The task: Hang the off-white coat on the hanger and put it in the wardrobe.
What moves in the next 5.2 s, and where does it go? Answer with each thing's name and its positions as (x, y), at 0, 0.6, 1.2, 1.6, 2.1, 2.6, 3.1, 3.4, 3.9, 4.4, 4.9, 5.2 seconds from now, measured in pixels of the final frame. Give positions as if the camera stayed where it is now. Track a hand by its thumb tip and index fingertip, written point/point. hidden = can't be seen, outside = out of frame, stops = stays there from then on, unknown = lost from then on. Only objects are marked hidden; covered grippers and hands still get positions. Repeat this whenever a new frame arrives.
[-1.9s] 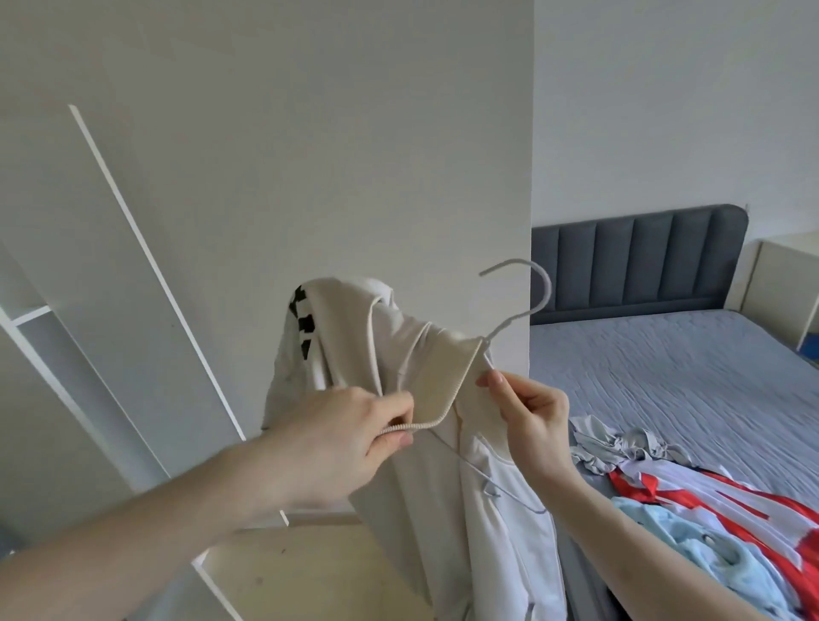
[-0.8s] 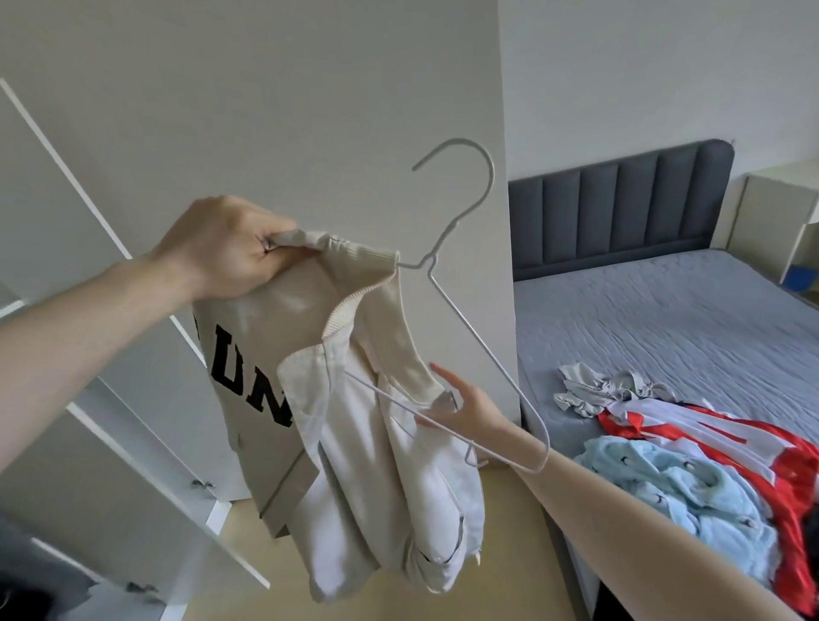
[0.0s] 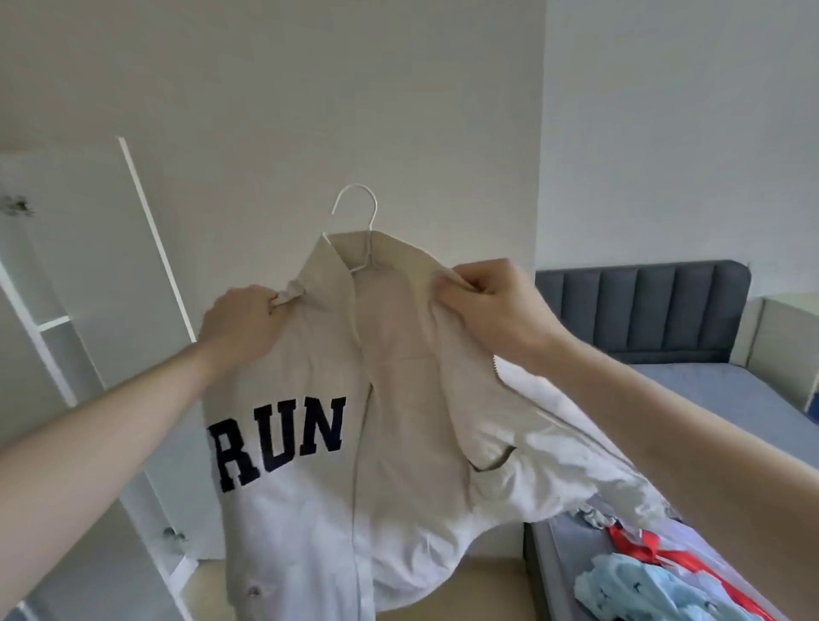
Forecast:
off-white coat with black lettering: (384, 429) (390, 461) (359, 502) (290, 554) outside outside outside outside outside outside outside outside
white wire hanger: (367, 265) (415, 291) (328, 316) (222, 395) outside outside outside outside outside outside outside outside
left hand: (298, 292)/(279, 327) (299, 315)/(290, 338) (292, 368)/(284, 382) (169, 458)/(162, 440) outside outside outside outside outside outside outside outside
right hand: (437, 297)/(458, 323) (495, 342)/(509, 364) (414, 395)/(450, 417) (319, 457)/(356, 478) (74, 520)/(126, 534) outside outside outside outside outside outside outside

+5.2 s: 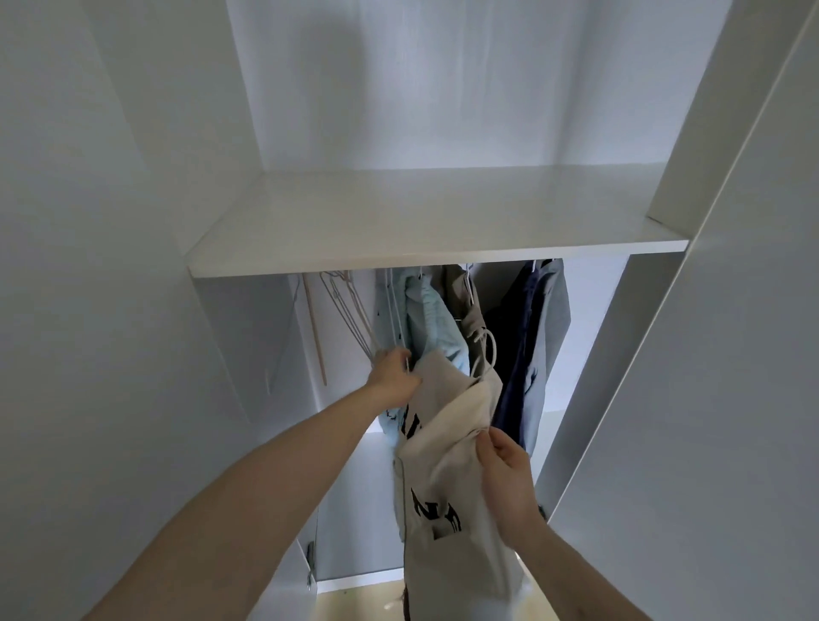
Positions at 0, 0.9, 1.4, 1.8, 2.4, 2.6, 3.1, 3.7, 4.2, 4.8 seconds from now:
off-white coat with black lettering: (454, 493) (386, 427) (357, 395) (383, 380) (389, 374) (383, 371) stops
white wire hanger: (488, 360) (415, 311) hidden hidden hidden hidden hidden hidden hidden hidden
bunch of empty wire hangers: (371, 320) (335, 327) (332, 323) (336, 326) (341, 330) (339, 332) (338, 329) (328, 330) (338, 329) (329, 323)
white wire hanger: hidden hidden hidden hidden hidden hidden hidden (368, 329) (414, 371) (460, 475)
left hand: (419, 376)/(407, 351) (341, 364)/(342, 370) (325, 359)/(328, 368) (327, 357)/(330, 364) (341, 358)/(344, 365) (336, 360)/(342, 365) (337, 359)/(343, 363) (328, 364)/(331, 363) (339, 385)/(333, 367) (406, 437)/(410, 397)
right hand: (480, 431)/(480, 460) (411, 364)/(408, 379) (394, 308)/(382, 311) (409, 292)/(408, 285) (411, 310)/(411, 320) (411, 322)/(410, 324) (355, 346)/(349, 346) (371, 343)/(362, 344) (428, 401)/(416, 405) (565, 579)/(540, 591)

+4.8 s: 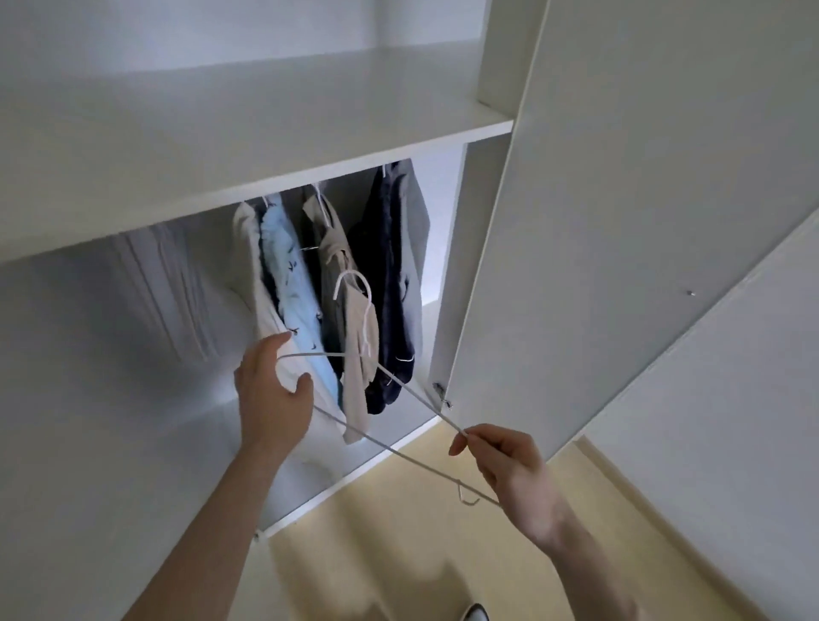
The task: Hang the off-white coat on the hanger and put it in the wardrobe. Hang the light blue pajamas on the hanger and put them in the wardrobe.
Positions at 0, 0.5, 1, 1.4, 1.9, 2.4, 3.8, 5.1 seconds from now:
white wire hanger: (371, 397) (669, 610) outside hidden hidden hidden hidden hidden
left hand: (307, 382)/(298, 342) (559, 503)/(560, 512) outside unknown
right hand: (477, 442)/(461, 459) outside unknown

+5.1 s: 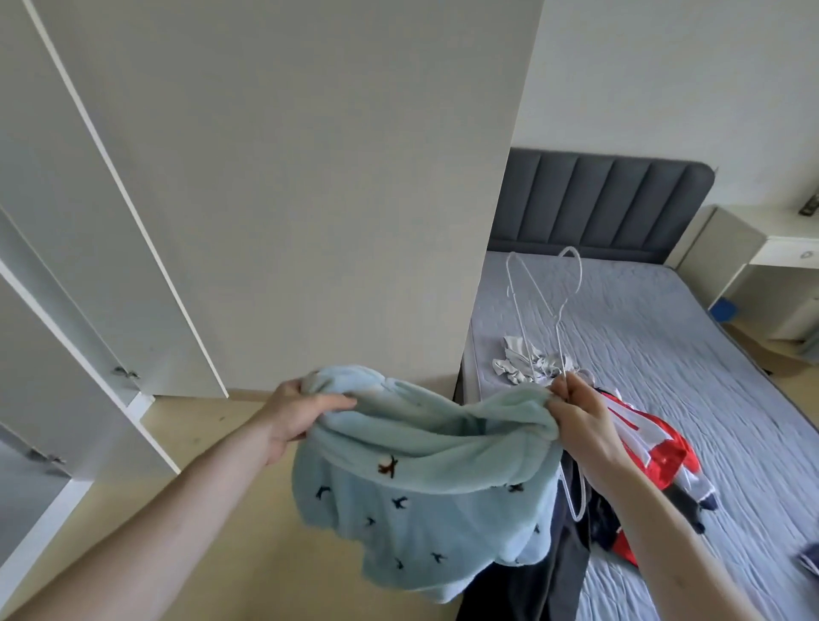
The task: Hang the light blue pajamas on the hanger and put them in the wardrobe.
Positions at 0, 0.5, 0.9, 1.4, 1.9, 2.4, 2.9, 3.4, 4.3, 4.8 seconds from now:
white wire hanger: (553, 365) (495, 403) (499, 414) (417, 395) (408, 370) (470, 383) (441, 245) (396, 199) (413, 318) (321, 331)
light blue fleece pajama top: (429, 480) (432, 479) (341, 471) (307, 427) (362, 429) (345, 411) (319, 380) (324, 382) (316, 390) (347, 394)
left hand: (358, 403)/(347, 389) (325, 352)/(330, 355) (334, 316)/(334, 318) (356, 272)/(351, 279) (391, 273)/(395, 292) (408, 296)/(383, 300) (349, 199)/(310, 219) (290, 167)/(246, 199) (363, 198)/(341, 201) unknown
right hand: (553, 417)/(561, 403) (524, 437)/(525, 434) (548, 414)/(527, 430) (467, 394)/(448, 420) (475, 387)/(473, 410) (520, 390)/(506, 416) (448, 408)/(465, 364) (453, 390)/(477, 380) (431, 278)/(423, 177) (345, 298)/(315, 238)

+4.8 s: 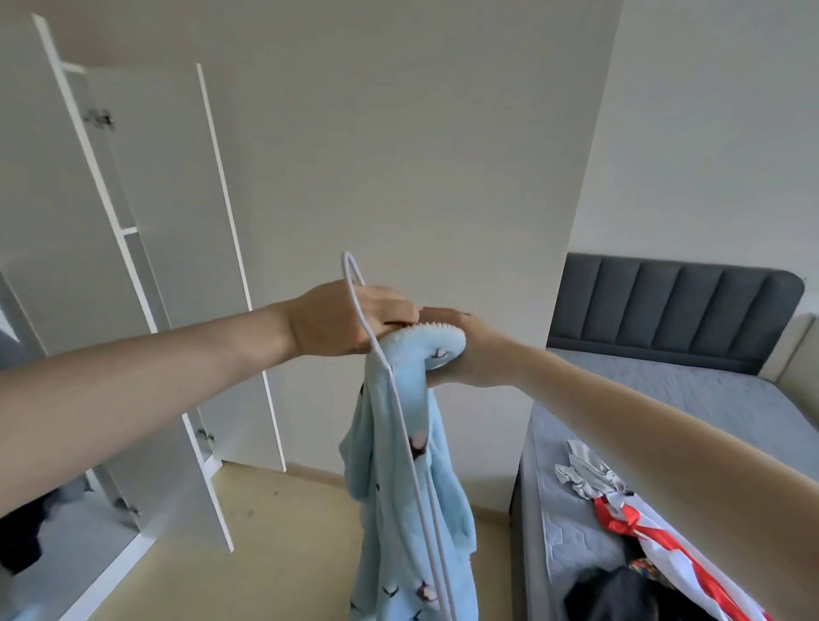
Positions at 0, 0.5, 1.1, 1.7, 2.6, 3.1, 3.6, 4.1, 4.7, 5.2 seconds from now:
white wire hanger: (397, 410) (370, 407) (394, 275) (451, 313) (483, 338) (517, 353) (487, 353) (502, 344) (496, 328) (457, 307)
light blue fleece pajama top: (407, 474) (419, 479) (444, 443) (472, 449) (426, 451) (455, 460) (454, 476) (452, 487) (419, 466) (438, 446)
right hand: (418, 384)/(400, 337) (427, 368)/(428, 353) (484, 334)/(482, 326) (535, 335)/(569, 368) (507, 326)/(503, 340) (489, 368)/(523, 384) (486, 336)/(492, 356) (490, 332)/(514, 361) (491, 368)/(492, 373) (452, 425)/(452, 418)

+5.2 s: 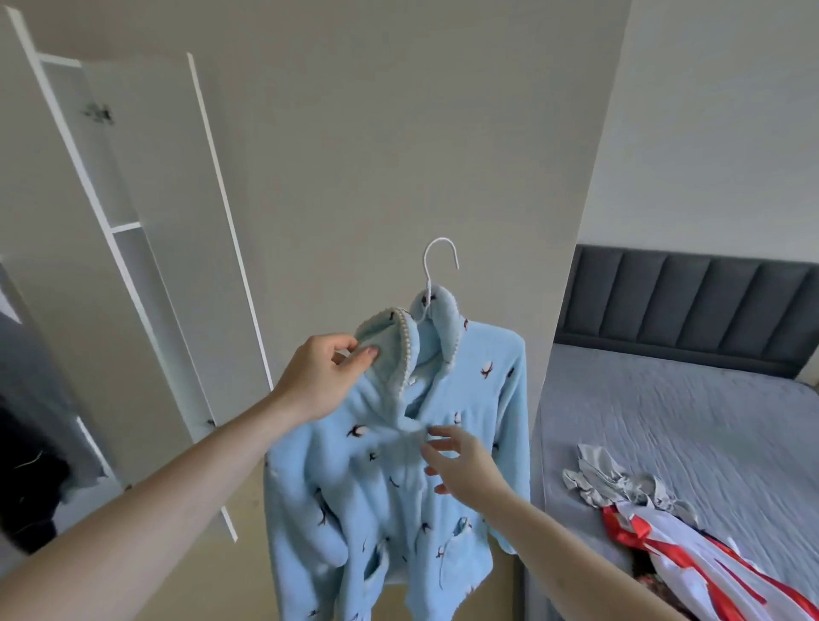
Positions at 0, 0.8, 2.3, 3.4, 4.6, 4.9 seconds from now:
white wire hanger: (426, 314) (266, 379) outside outside outside hidden
light blue fleece pajama top: (397, 467) (296, 516) outside outside outside outside
left hand: (375, 347)/(355, 375) (253, 445)/(266, 444) outside outside outside outside
right hand: (423, 440)/(426, 431) (277, 519)/(279, 522) outside outside outside outside

